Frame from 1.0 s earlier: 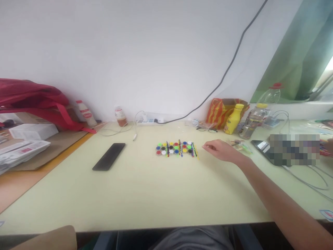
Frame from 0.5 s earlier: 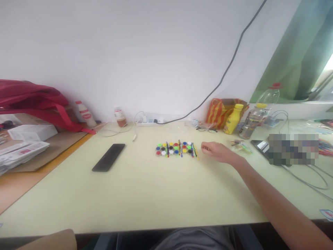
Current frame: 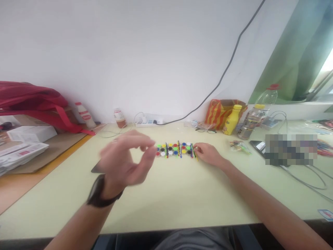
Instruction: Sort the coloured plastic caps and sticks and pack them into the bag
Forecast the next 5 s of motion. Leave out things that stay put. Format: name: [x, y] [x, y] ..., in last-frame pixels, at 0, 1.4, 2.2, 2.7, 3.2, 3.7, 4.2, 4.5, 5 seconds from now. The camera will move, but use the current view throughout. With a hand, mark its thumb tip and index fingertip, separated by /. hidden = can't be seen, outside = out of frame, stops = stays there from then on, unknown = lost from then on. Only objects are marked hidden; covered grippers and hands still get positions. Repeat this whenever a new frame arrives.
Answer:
black plastic stick: [194, 151] [195, 146] [196, 151] [186, 163] [183, 159] [177, 168] [175, 169] [176, 169] [176, 171]
black plastic cap: [189, 151] [189, 151] [189, 151] [181, 163] [176, 164] [178, 166] stops
left hand: [156, 144]/[153, 142] [172, 157]/[171, 158] [174, 158]/[173, 159] [183, 165]/[183, 161] [181, 169]/[180, 164] [184, 175]/[184, 167] [181, 170]/[183, 165] [180, 171]/[183, 168] [182, 173]/[184, 171]
right hand: [197, 150]/[194, 150] [200, 146]/[199, 148] [191, 154]/[189, 153] [185, 168]/[183, 165] [188, 163]/[180, 161] [185, 167]/[180, 168] [186, 169]/[187, 172] [186, 168]/[186, 169] [186, 166]/[185, 167]

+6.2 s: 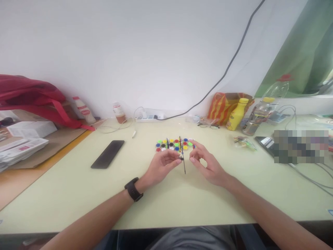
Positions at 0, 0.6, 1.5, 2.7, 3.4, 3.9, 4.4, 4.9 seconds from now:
left hand: [182, 162]/[180, 158] [183, 164]/[182, 160] [182, 164]/[181, 160] [182, 162]/[180, 158] [183, 164]/[182, 159] [182, 164]/[181, 160] [183, 165]/[183, 159] [185, 170]/[186, 159]
right hand: [193, 160]/[190, 142] [189, 162]/[194, 166] [194, 159]/[205, 177] [190, 155]/[190, 170] [188, 162]/[187, 153] [187, 162]/[195, 169] [185, 163]/[191, 168] [185, 165]/[185, 164]

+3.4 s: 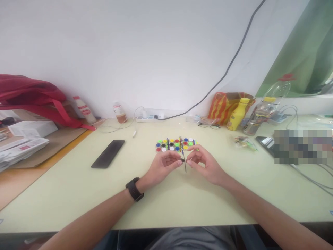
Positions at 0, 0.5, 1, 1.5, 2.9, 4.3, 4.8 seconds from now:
black plastic stick: [185, 162] [185, 162] [185, 163] [184, 165] [184, 168] hidden [219, 147]
black plastic cap: [183, 160] [182, 160] [184, 162] [183, 163] [183, 169] hidden hidden
left hand: [183, 164]/[182, 159] [183, 164]/[182, 159] [184, 165]/[183, 158] [185, 169]/[187, 159] [189, 176]/[181, 167] [184, 166]/[183, 167] [184, 167]/[183, 168]
right hand: [189, 162]/[187, 152] [187, 162]/[195, 169] [186, 163]/[191, 168] [185, 165]/[186, 164] [184, 166]/[184, 169] [205, 148]/[202, 150] [197, 149]/[196, 152]

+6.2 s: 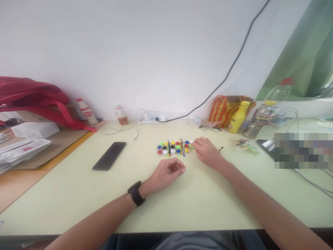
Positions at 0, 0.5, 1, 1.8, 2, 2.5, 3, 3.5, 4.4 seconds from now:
red plastic stick: [199, 145] [201, 145] [197, 148] [193, 156] [192, 159] [189, 165] [183, 161] [177, 166] [180, 167]
red plastic cap: [186, 146] [186, 146] [186, 146] [186, 146] [189, 147] [185, 173] [179, 165] stops
left hand: [186, 170]/[184, 172] [186, 170]/[184, 171] [185, 169]/[184, 170] [185, 171]/[184, 173] [185, 171]/[184, 173] [186, 179]/[188, 175] [185, 170]/[185, 164] [185, 168]/[186, 163] [184, 170]/[183, 167]
right hand: [198, 149]/[191, 149] [200, 144]/[194, 145] [197, 148]/[192, 150] [197, 146]/[190, 146] [197, 146]/[192, 148] [193, 163]/[191, 166] [188, 161]/[185, 163] [187, 165]/[187, 167] [186, 163]/[186, 163]

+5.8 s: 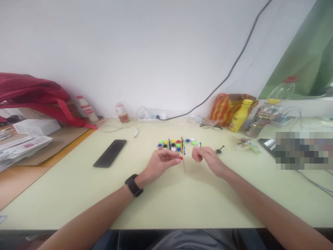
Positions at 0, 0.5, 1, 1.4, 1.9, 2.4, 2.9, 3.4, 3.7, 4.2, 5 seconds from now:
red plastic stick: [184, 163] [185, 165] [183, 161] [182, 162] [184, 159] [182, 161] [183, 160] [184, 160] [192, 172] [210, 165] [225, 159]
red plastic cap: [181, 158] [182, 160] [181, 159] [180, 159] [181, 159] [181, 158] [182, 158] [182, 160] [190, 167] hidden hidden
left hand: [181, 163]/[179, 157] [181, 164]/[181, 159] [181, 158]/[181, 159] [181, 159]/[181, 159] [181, 160]/[182, 156] [181, 159]/[180, 155] [181, 162]/[181, 156] [183, 165]/[182, 159] [186, 172]/[185, 159] [183, 164]/[183, 158] [182, 164]/[182, 160]
right hand: [195, 147]/[201, 163] [185, 161]/[185, 155] [189, 164]/[184, 156] [187, 161]/[190, 162] [188, 159]/[187, 141] [187, 160]/[187, 159] [186, 161]/[188, 160] [185, 163]/[186, 165] [190, 171]/[197, 175] [214, 170]/[214, 175] [218, 150]/[217, 151]

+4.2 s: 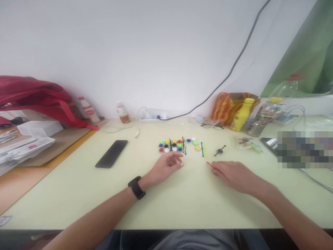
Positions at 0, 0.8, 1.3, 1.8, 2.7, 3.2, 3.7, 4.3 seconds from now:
red plastic stick: [211, 165] [227, 159] [237, 155] stops
left hand: [185, 164]/[184, 158] [183, 164]/[183, 160] [185, 166]/[184, 162] [185, 166]/[184, 163] [186, 166]/[185, 165] stops
right hand: [216, 170]/[216, 174] [219, 150]/[219, 151] [204, 147]/[201, 150] [208, 142]/[206, 143] [206, 143]/[201, 144] [205, 141]/[201, 141] [206, 139]/[205, 140] [204, 141]/[200, 142]

